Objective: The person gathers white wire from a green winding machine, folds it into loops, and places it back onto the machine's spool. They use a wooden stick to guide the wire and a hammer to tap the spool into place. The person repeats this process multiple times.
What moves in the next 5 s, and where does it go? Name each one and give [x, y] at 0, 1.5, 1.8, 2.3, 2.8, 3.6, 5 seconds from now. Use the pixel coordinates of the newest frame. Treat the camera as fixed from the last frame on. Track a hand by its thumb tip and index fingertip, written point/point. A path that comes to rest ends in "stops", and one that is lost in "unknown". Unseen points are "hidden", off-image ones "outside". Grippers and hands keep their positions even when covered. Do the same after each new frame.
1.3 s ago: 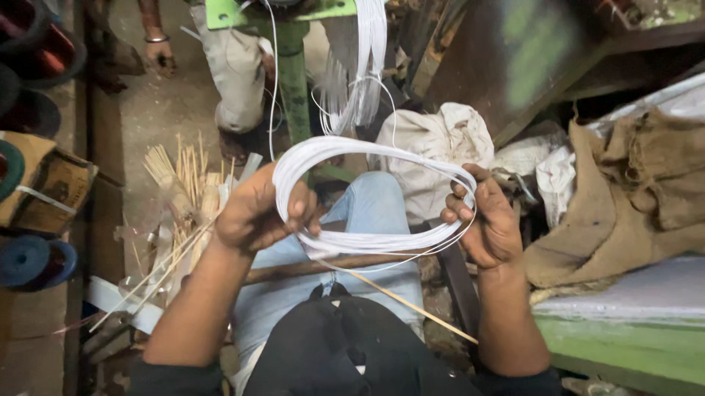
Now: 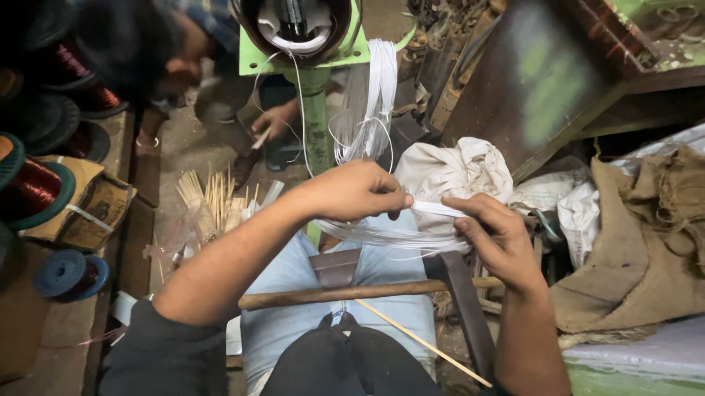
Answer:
coil of white wire: [402, 223] [431, 235] [425, 237] [371, 265] [334, 263] [323, 230] [314, 219]
left hand: [409, 204]/[391, 217] [434, 234]/[428, 184] [411, 310]/[416, 291] [296, 287]/[328, 281] [321, 271]/[338, 284] [299, 246]/[316, 229] [265, 201]/[288, 155]
right hand: [453, 223]/[443, 204] [487, 247]/[469, 250] [526, 246]/[509, 255] [453, 238]/[437, 247] [303, 235]/[284, 197] [345, 204]/[337, 189] [357, 275]/[380, 217]

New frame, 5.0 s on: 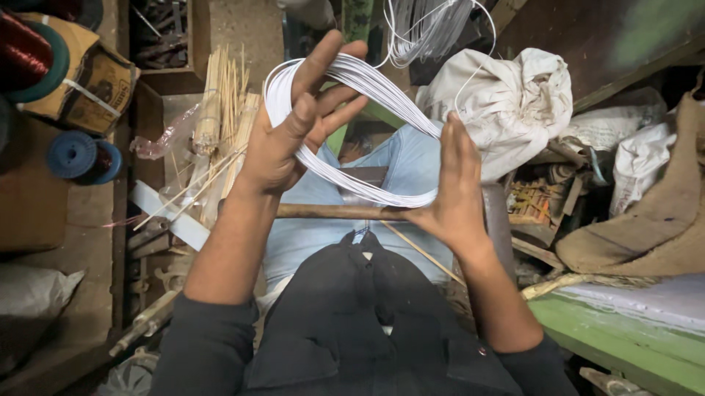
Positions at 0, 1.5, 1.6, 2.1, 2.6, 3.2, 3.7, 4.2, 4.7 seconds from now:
coil of white wire: [355, 132] [355, 144] [363, 141] [361, 156] [348, 175] [342, 164] [359, 153] [378, 142] [379, 100]
left hand: [303, 103]/[331, 43] [331, 150]/[343, 146] [309, 131]/[328, 135] [264, 139]/[317, 150] [285, 191]/[316, 179] [312, 174]/[338, 179] [337, 169]/[358, 162] [361, 102]/[397, 60] [357, 55]/[400, 3]
right hand: [389, 200]/[430, 139] [388, 214]/[386, 196] [387, 208]/[387, 203] [374, 216]/[381, 202] [400, 156]/[398, 143] [361, 139]/[356, 89] [387, 110]/[384, 98] [415, 63]/[434, 51] [371, 180]/[432, 65]

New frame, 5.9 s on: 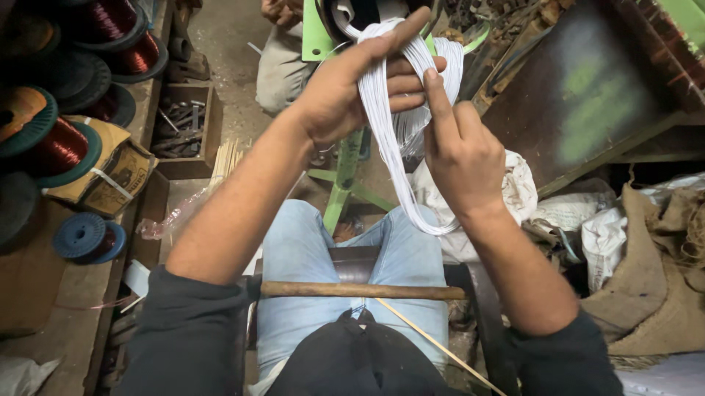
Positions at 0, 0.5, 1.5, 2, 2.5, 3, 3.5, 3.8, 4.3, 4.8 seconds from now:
coil of white wire: [402, 121] [385, 137] [367, 194] [368, 196] [370, 201] [368, 199] [369, 199] [368, 199] [371, 198] [378, 182]
left hand: [385, 32]/[424, 12] [365, 80]/[394, 53] [348, 190]/[357, 137] [352, 190]/[366, 141] [352, 196]/[371, 154] [353, 198]/[368, 154] [354, 196]/[372, 153] [354, 197]/[373, 156] [356, 193]/[373, 149] [363, 159]/[386, 117]
right hand: [438, 120]/[430, 75] [422, 143]/[413, 97] [460, 227]/[468, 222] [459, 229]/[467, 223] [456, 230]/[465, 223] [456, 231]/[466, 224] [455, 231]/[465, 225] [455, 231]/[465, 224] [460, 227]/[472, 217] [462, 197]/[479, 169]

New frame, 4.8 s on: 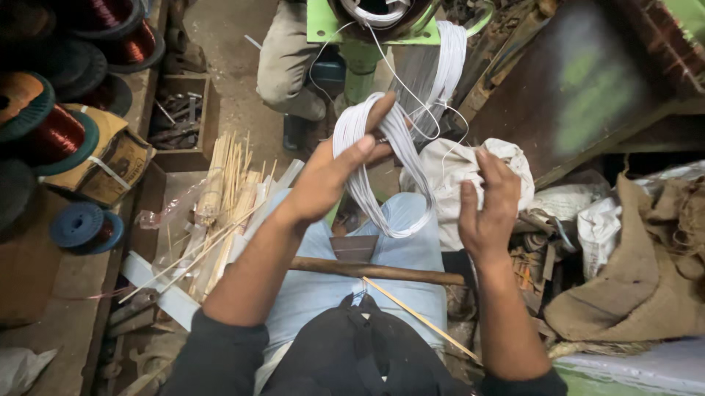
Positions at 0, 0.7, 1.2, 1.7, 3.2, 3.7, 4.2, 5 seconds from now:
coil of white wire: [382, 163] [400, 107] [402, 98] [403, 92] [384, 75] [406, 70] [410, 73] [401, 58]
left hand: [368, 139]/[390, 98] [387, 38]/[410, 11] [375, 13]/[407, 35] [362, 86]/[391, 41] [356, 22]/[354, 15] [370, 44]/[365, 20] [373, 32]/[371, 20] [368, 33]/[363, 29]
right hand: [463, 182]/[479, 154] [432, 108]/[430, 56] [441, 86]/[428, 33] [436, 74]/[431, 23] [417, 1]/outside [421, 23]/outside [437, 14]/outside [444, 25]/outside

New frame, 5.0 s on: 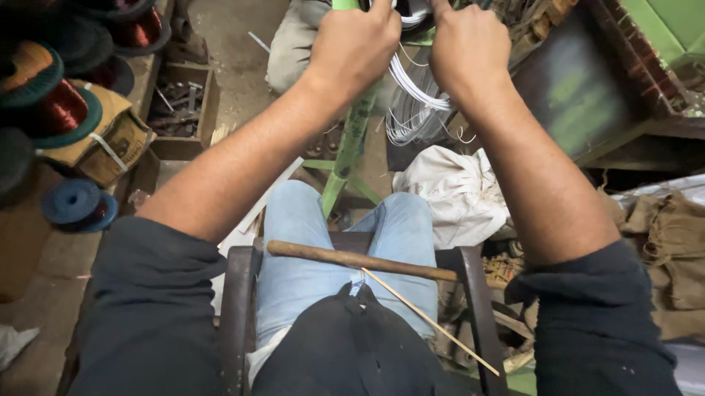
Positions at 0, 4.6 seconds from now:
coil of white wire: [412, 61] [409, 26]
left hand: [384, 34]/[380, 30] [367, 11]/outside
right hand: [453, 33]/[440, 2] [436, 26]/[436, 10]

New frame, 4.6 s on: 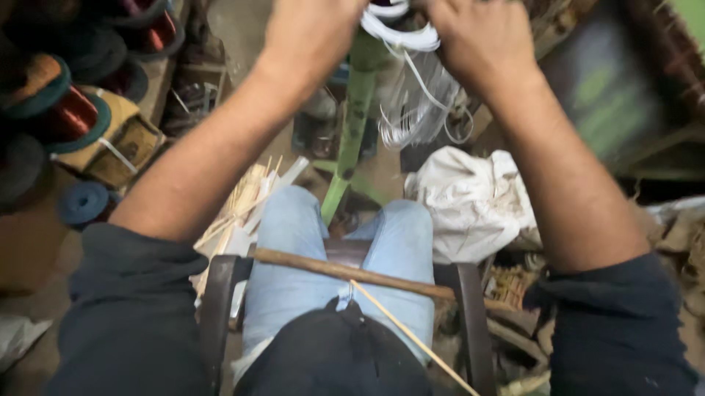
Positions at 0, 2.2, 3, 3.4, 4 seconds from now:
coil of white wire: [399, 27] [379, 24] hidden hidden [406, 5]
left hand: [353, 13]/[358, 0] [364, 7]/outside [377, 48]/[388, 0] [378, 43]/[385, 1] [392, 43]/[389, 4]
right hand: [428, 27]/[428, 10] [393, 46]/[391, 3] [392, 16]/outside [400, 13]/outside [439, 58]/[464, 17]

